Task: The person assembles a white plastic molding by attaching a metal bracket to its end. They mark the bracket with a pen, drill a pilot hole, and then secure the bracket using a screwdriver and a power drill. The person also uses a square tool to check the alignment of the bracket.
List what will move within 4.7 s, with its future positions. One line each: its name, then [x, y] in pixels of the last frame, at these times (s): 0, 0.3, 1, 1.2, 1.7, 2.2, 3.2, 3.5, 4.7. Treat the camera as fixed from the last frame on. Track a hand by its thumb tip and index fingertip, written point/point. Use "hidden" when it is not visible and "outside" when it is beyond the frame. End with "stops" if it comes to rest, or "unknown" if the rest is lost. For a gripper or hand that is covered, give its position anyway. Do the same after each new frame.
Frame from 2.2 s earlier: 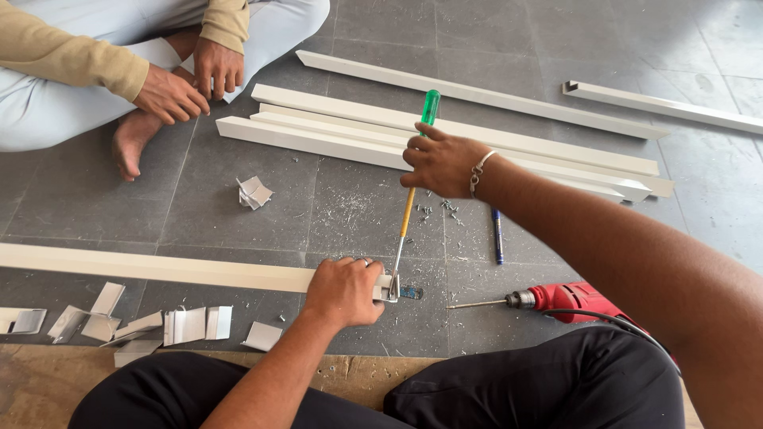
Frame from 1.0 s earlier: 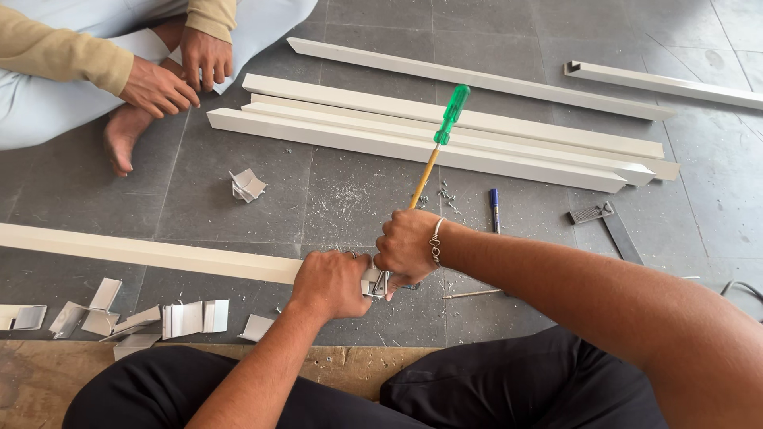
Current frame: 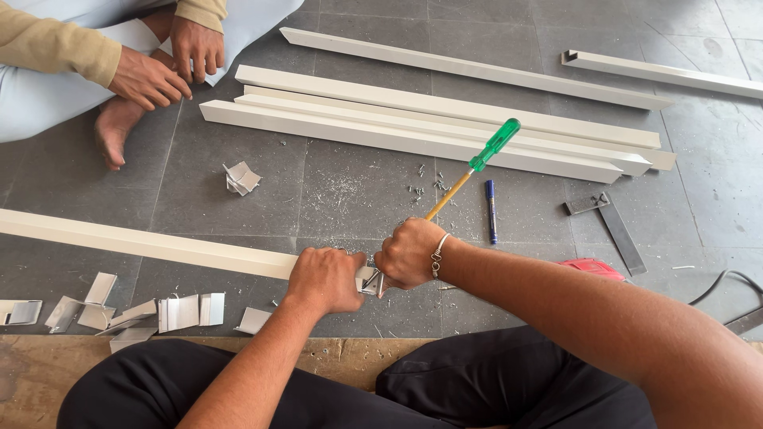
long white molding: [185, 250] [191, 248] [191, 260] [189, 256] [190, 254] [177, 259] [183, 256] [183, 253] [195, 223]
green-handled screwdriver: [446, 199] [447, 204] [499, 215] [480, 231] [481, 238] [440, 171] [429, 182] [472, 134] [549, 208]
small metal corner bracket: [372, 282] [375, 285] [377, 272] [377, 266] [376, 264] [380, 274] [374, 276] [378, 268] [375, 225]
left hand: [348, 295]/[353, 274] [351, 295]/[353, 276] [364, 284]/[361, 259] [366, 276]/[359, 253] [364, 277]/[359, 251] [363, 287]/[363, 265] [357, 287]/[358, 268] [363, 283]/[363, 256] [366, 235]/[360, 204]
right hand: [381, 291]/[406, 260] [384, 288]/[406, 263] [424, 228]/[443, 229] [418, 229]/[431, 233] [428, 225]/[437, 228] [407, 272]/[418, 231] [392, 289]/[423, 238] [424, 175]/[444, 180] [492, 200]/[482, 205]

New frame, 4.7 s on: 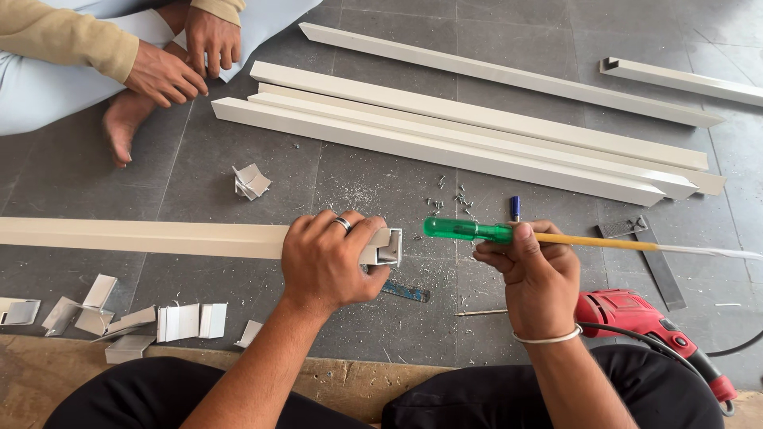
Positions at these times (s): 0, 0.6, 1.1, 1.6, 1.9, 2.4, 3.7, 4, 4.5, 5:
long white molding: [194, 238] [194, 238] [194, 241] [200, 241] [202, 241] [207, 242] [159, 245] [168, 246] [178, 246] [212, 255]
green-handled screwdriver: [593, 242] [580, 243] [589, 250] [583, 242] [614, 240] [584, 242] [590, 256] [598, 256] [598, 246] [601, 211]
small metal corner bracket: [391, 247] [391, 249] [394, 250] [395, 251] [396, 252] [396, 251] [404, 257] [407, 260] [404, 259] [410, 270]
left hand: [381, 257]/[376, 223] [382, 255]/[374, 225] [383, 260]/[378, 228] [383, 259]/[379, 231] [380, 262]/[380, 234] [382, 261]/[380, 231] [387, 272]/[388, 237] [388, 276]/[390, 238] [387, 274]/[387, 237] [391, 290]/[393, 255]
right hand: [525, 228]/[513, 232] [507, 230]/[499, 232] [515, 231]/[506, 236] [508, 230]/[503, 236] [541, 217]/[531, 222] [504, 231]/[499, 238] [536, 240]/[522, 242] [538, 238]/[524, 241] [540, 227]/[525, 234] [590, 208]/[594, 221]

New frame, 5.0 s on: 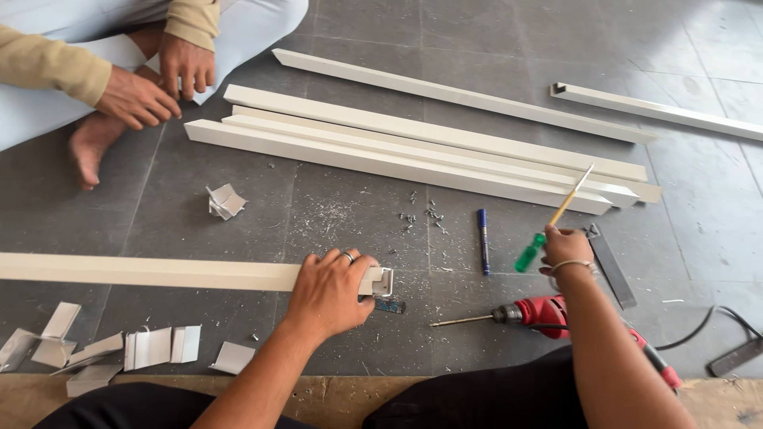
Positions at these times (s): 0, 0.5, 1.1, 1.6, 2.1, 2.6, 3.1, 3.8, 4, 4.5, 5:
long white molding: [191, 273] [193, 281] [197, 285] [193, 283] [195, 283] [207, 284] [191, 292] stops
green-handled screwdriver: [556, 219] [571, 233] stops
red power drill: [560, 317] [560, 317] [560, 317] [560, 317] [560, 317] [560, 317] [560, 317] [614, 238] [614, 249] [551, 246] [524, 257]
left hand: [368, 303]/[369, 268] [357, 287]/[355, 267] [389, 294]/[378, 261] [389, 297]/[380, 261] [388, 290]/[379, 260] [389, 290]/[377, 258] [434, 308]/[428, 299] [382, 219]/[392, 221] [337, 219]/[349, 219] [360, 271]/[360, 250] [384, 262]/[378, 259]
right hand: [548, 218]/[553, 229] [390, 250]/[390, 242] [440, 295]/[435, 291] [426, 341]/[424, 338] [432, 343]/[427, 345] [434, 311]/[436, 302] [555, 261]/[556, 248] [652, 238]/[622, 221] [644, 265]/[585, 226] [566, 283]/[551, 210] [551, 271]/[530, 240]

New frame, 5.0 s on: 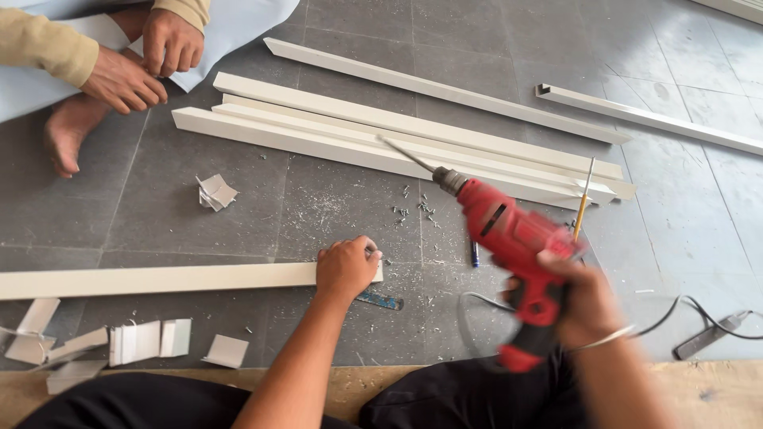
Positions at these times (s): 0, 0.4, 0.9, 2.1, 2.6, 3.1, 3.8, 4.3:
long white molding: [191, 279] [191, 279] [191, 279] [153, 286] [162, 285] [178, 281] [186, 276] [193, 275]
red power drill: [525, 244] [518, 244] [470, 273] [535, 267] [494, 268] [457, 258] [445, 237] [444, 250]
left hand: [378, 254]/[372, 251] [391, 249]/[387, 248] [280, 206]/[285, 207] [363, 281]/[380, 267] [371, 285]/[381, 272] [391, 292]/[378, 260] [383, 285]/[376, 266] [384, 283]/[378, 268]
right hand: [544, 260]/[522, 231] [536, 255]/[508, 237] [490, 293]/[462, 269] [533, 298]/[543, 258] [494, 297]/[491, 237] [474, 297]/[448, 231] [450, 284]/[430, 212] [458, 302]/[437, 223]

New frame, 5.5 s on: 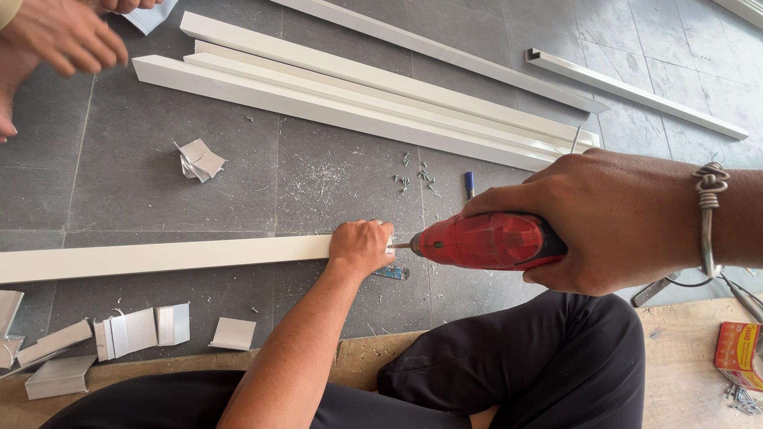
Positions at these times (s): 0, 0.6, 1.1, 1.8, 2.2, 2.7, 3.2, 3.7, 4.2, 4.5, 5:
long white molding: [197, 254] [193, 255] [192, 256] [196, 257] [198, 256] [201, 256] [187, 255] [207, 244] [203, 242] [195, 240] [248, 214]
red power drill: [497, 241] [491, 234] [491, 235] [482, 227] [479, 227] [483, 241] [588, 194] [632, 271] [599, 271] stops
dark metal try square: hidden hidden hidden hidden hidden hidden hidden [578, 212] [578, 212] [571, 210] [616, 209]
small metal corner bracket: hidden hidden hidden hidden hidden hidden hidden [398, 237] [389, 243] [390, 244] [429, 206]
left hand: [388, 253]/[380, 241] [387, 251]/[380, 241] [387, 251]/[380, 241] [390, 254]/[381, 241] [390, 252]/[381, 241] [391, 251]/[380, 241] [395, 262]/[387, 228] [388, 244]/[378, 229] [383, 230]/[369, 220] [378, 262]/[368, 233] [421, 223]/[400, 197]
right hand: [534, 289]/[465, 223] [533, 281]/[466, 217] [532, 279]/[462, 215] [535, 271]/[466, 216] [537, 272]/[463, 215] [542, 278]/[452, 231] [602, 238]/[562, 174] [615, 257]/[595, 272] [571, 217]/[574, 207] [549, 221]/[578, 205] [615, 219]/[628, 218]

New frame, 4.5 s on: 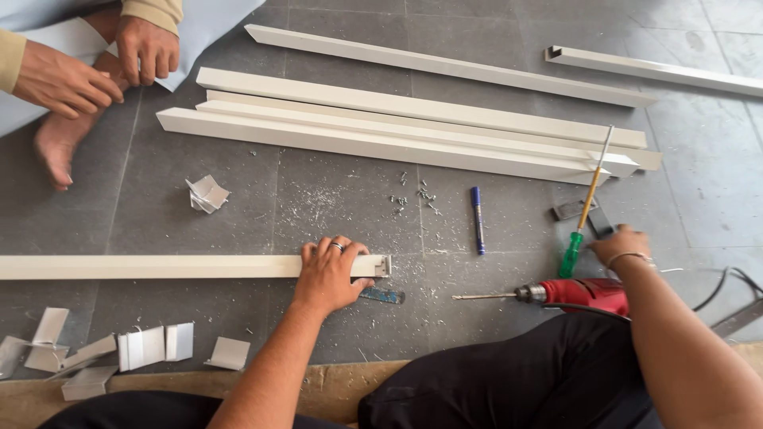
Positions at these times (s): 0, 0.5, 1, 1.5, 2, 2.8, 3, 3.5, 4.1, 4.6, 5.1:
long white molding: [191, 266] [193, 244] [149, 269] [181, 259] [187, 257] [184, 259] [185, 265] [179, 268] [177, 268] stops
dark metal try square: [598, 223] [660, 220] [637, 200] [450, 261] [452, 250] [448, 242] [441, 250] [449, 248] [429, 247] stops
small metal corner bracket: [384, 266] [392, 228] [399, 248] [386, 243] [383, 243] [381, 244] [381, 252] [379, 252] [376, 251] [373, 250] [371, 249]
left hand: [370, 285]/[361, 255] [381, 246]/[361, 220] [386, 272]/[356, 224] [375, 255]/[359, 231] [366, 233]/[350, 240] [374, 258]/[352, 236] [353, 255]/[351, 239] [359, 262]/[349, 244] [348, 262]/[349, 244] [346, 261]/[349, 237] [346, 261]/[348, 238]
right hand: [572, 236]/[612, 217] [661, 233]/[679, 230] [616, 215]/[619, 222] [442, 266]/[447, 269] [441, 259]/[445, 265] [436, 251]/[438, 259] [433, 257]/[434, 264] [439, 254]/[440, 262] [432, 248]/[434, 252] [423, 251]/[429, 260] [419, 258]/[425, 265]

